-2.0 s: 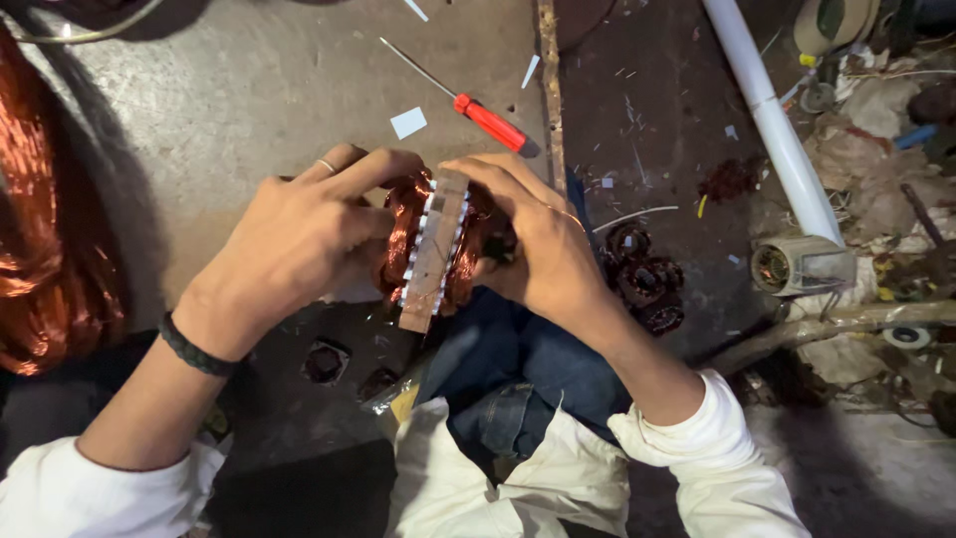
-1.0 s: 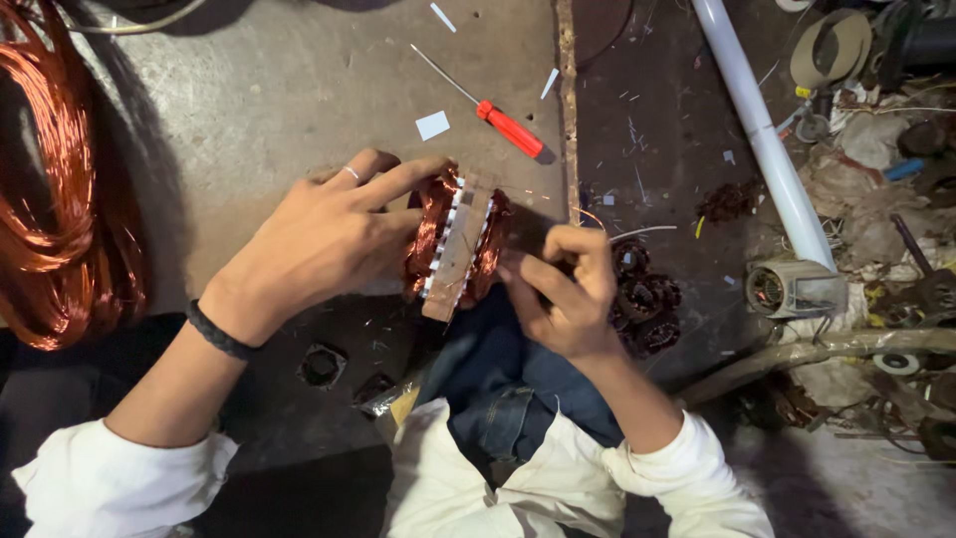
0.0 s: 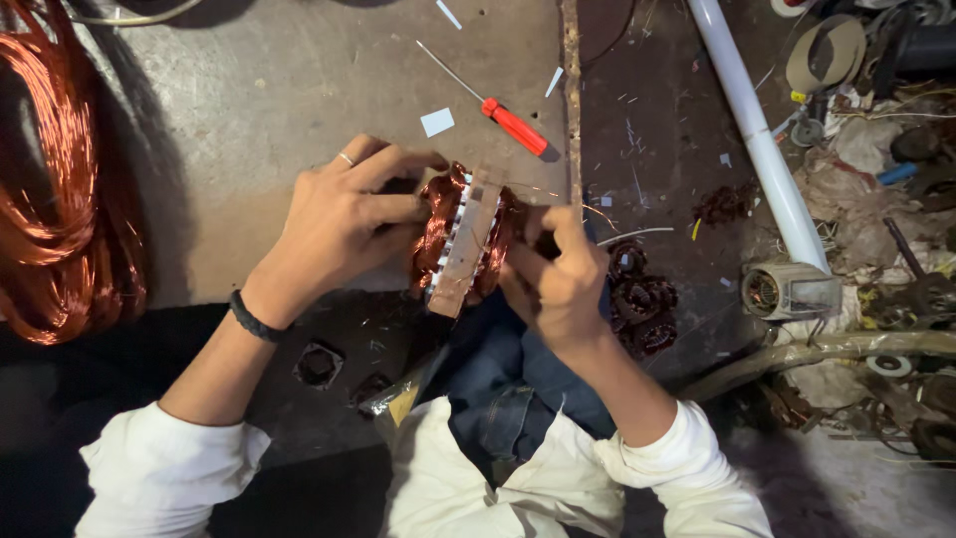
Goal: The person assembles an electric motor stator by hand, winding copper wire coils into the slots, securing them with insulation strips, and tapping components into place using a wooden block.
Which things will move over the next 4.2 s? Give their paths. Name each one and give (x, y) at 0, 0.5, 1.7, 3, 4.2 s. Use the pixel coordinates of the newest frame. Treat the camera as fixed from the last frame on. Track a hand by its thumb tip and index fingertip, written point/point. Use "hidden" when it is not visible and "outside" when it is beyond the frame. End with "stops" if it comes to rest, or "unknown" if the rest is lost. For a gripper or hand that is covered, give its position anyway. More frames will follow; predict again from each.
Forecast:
copper-wound motor stator: (466, 242) (462, 248) (450, 229) stops
red-handled screwdriver: (499, 114) (499, 114) (601, 165) hidden (539, 299)
left hand: (414, 224)/(430, 210) (409, 234)/(418, 223) (424, 294)/(428, 227) (408, 209)/(436, 210) (388, 222)/(427, 205)
right hand: (502, 266)/(511, 249) (503, 267)/(508, 251) (598, 173)/(595, 158) (535, 316)/(526, 302) (549, 318)/(515, 293)

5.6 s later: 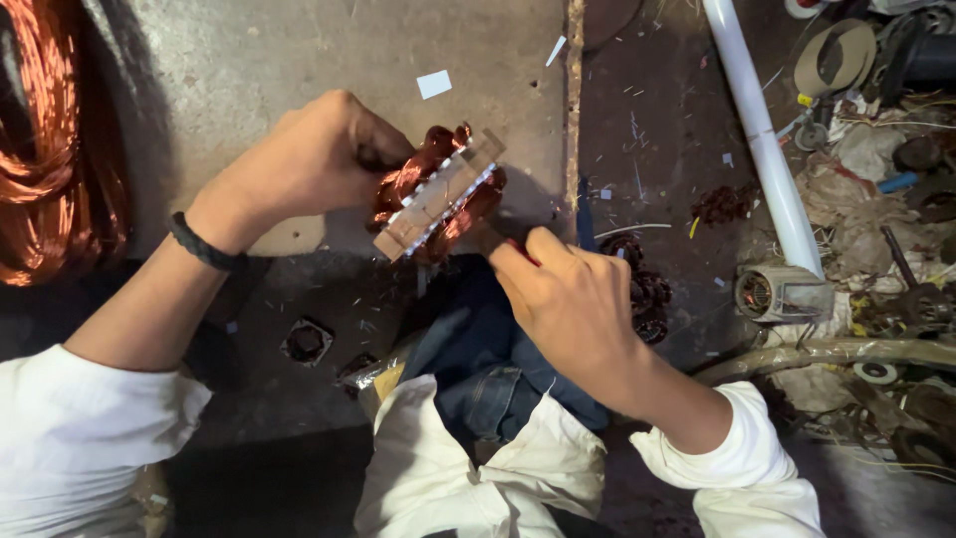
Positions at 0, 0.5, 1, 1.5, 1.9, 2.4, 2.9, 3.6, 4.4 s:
copper-wound motor stator: (439, 194) (432, 201) (436, 204) (440, 206) (439, 205) (435, 207) (443, 211) (437, 216) (436, 215)
red-handled screwdriver: hidden hidden (528, 261) (527, 262) (526, 263) (527, 263) (527, 262) (498, 75) (498, 75)
left hand: (379, 190)/(414, 162) (382, 172)/(375, 174) (366, 185)/(406, 171) (367, 193)/(413, 175) (387, 192)/(420, 170) (360, 193)/(361, 194) (358, 249)/(352, 232) (398, 286)/(362, 243) (418, 284)/(398, 222)
right hand: (500, 268)/(493, 251) (505, 273)/(505, 246) (512, 284)/(498, 255) (498, 279)/(485, 255) (508, 281)/(499, 263) (505, 266)/(497, 242) (516, 284)/(497, 254) (589, 184)/(587, 190) (472, 254)/(474, 230)

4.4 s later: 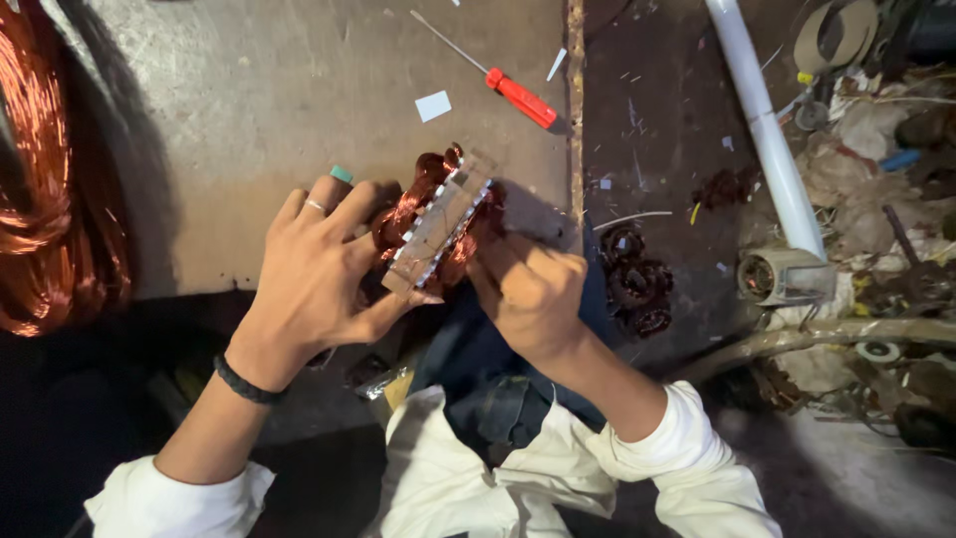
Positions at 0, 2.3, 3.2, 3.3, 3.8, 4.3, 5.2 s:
left hand: (423, 295)/(401, 232) (429, 288)/(415, 215) (413, 287)/(409, 214) (412, 285)/(410, 215) (411, 287)/(408, 219) (414, 293)/(405, 227) (427, 303)/(409, 219)
right hand: (476, 261)/(479, 238) (642, 401)/(647, 427) (470, 255)/(480, 246) (469, 253)/(480, 245) (471, 256)/(478, 244) (472, 250)/(476, 241) (472, 248)/(483, 249)

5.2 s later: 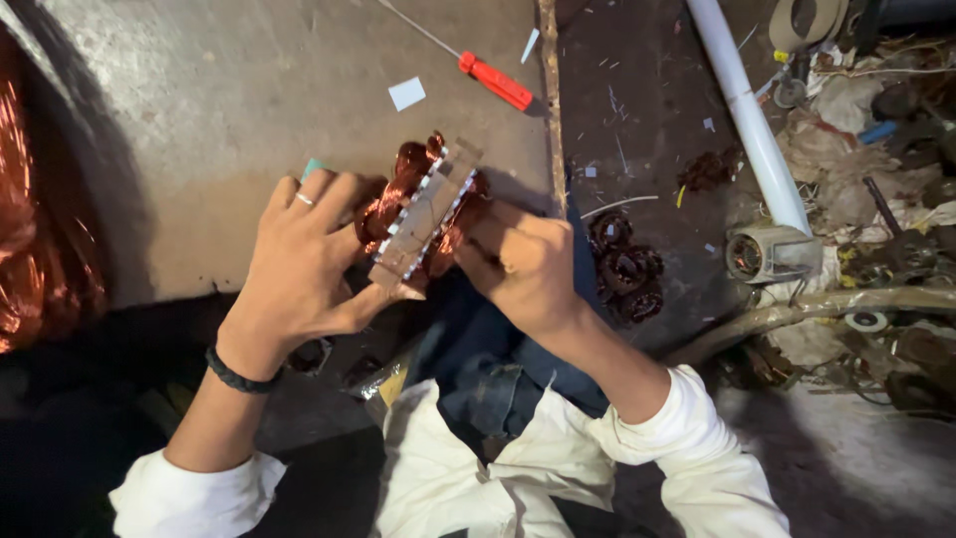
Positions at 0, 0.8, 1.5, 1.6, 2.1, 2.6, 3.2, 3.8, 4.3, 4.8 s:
copper-wound motor stator: (426, 214) (421, 181) (425, 180) (424, 177) (431, 177) (454, 175) (460, 166) (461, 169) (443, 167) (451, 161)
left hand: (416, 294)/(393, 211) (368, 186)/(356, 123) (383, 187)/(377, 122) (374, 185)/(373, 123) (392, 164)/(387, 114) (473, 136)/(422, 71) (501, 104)/(451, 59) (508, 82)/(457, 53) (483, 45)/(444, 68) (494, 55)/(444, 92)
right hand: (458, 237)/(469, 237) (460, 225)/(455, 214) (456, 229)/(452, 210) (455, 227)/(448, 204) (480, 245)/(442, 208) (507, 298)/(483, 284) (455, 246)/(432, 214) (593, 169)/(595, 156) (445, 220)/(438, 188) (472, 224)/(451, 196)

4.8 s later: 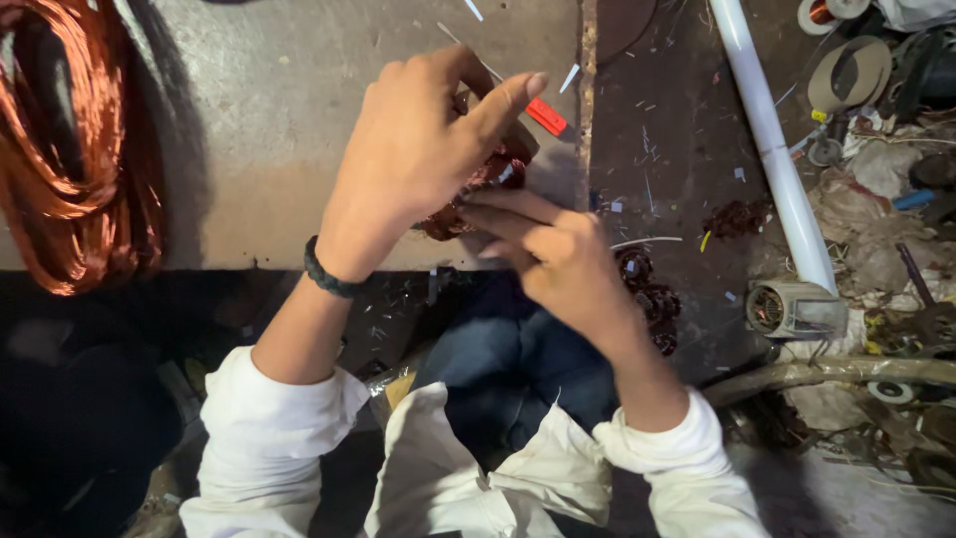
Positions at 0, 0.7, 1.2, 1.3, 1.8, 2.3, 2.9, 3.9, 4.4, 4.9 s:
copper-wound motor stator: (478, 173) (495, 163) (495, 161) (492, 160) (496, 155) (484, 151) (477, 152) (420, 221) (437, 193) (447, 195)
left hand: (529, 78)/(480, 109) (561, 131)/(500, 131) (566, 140)/(497, 137) (563, 132)/(500, 131) (562, 126)/(496, 129) (550, 124)/(491, 126) (549, 116)/(498, 132) (404, 158)/(421, 139) (418, 102)/(427, 76) (444, 145)/(447, 115)
right hand: (492, 236)/(475, 206) (501, 257)/(480, 243) (497, 248)/(475, 227) (493, 247)/(471, 223) (527, 241)/(493, 223) (504, 249)/(467, 231) (487, 251)/(466, 224) (457, 352)/(457, 328) (466, 254)/(441, 227) (477, 263)/(449, 244)

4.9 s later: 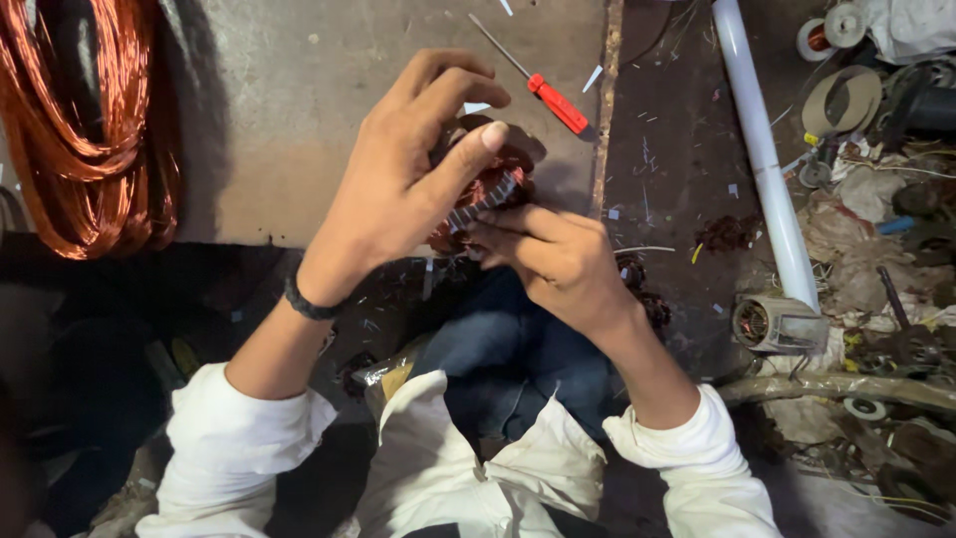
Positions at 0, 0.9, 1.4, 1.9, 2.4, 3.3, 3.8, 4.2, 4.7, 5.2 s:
copper-wound motor stator: (484, 182) (482, 178) (473, 179) (490, 193) (497, 195) (514, 185) (506, 187) stops
left hand: (496, 131)/(496, 104) (498, 109)/(488, 110) (474, 116)/(469, 114) (504, 157)/(509, 147) (531, 168)/(522, 158) (551, 165)/(529, 150) (538, 150)/(524, 142) (538, 151)/(520, 142) (534, 147)/(524, 140) (534, 140)/(520, 132)
right hand: (500, 253)/(477, 233) (480, 239)/(467, 215) (487, 244)/(477, 219) (546, 249)/(542, 245) (566, 277)/(543, 263) (534, 246)/(529, 237) (500, 259)/(493, 235) (494, 254)/(484, 235) (485, 250)/(485, 232) (485, 249)/(479, 232)

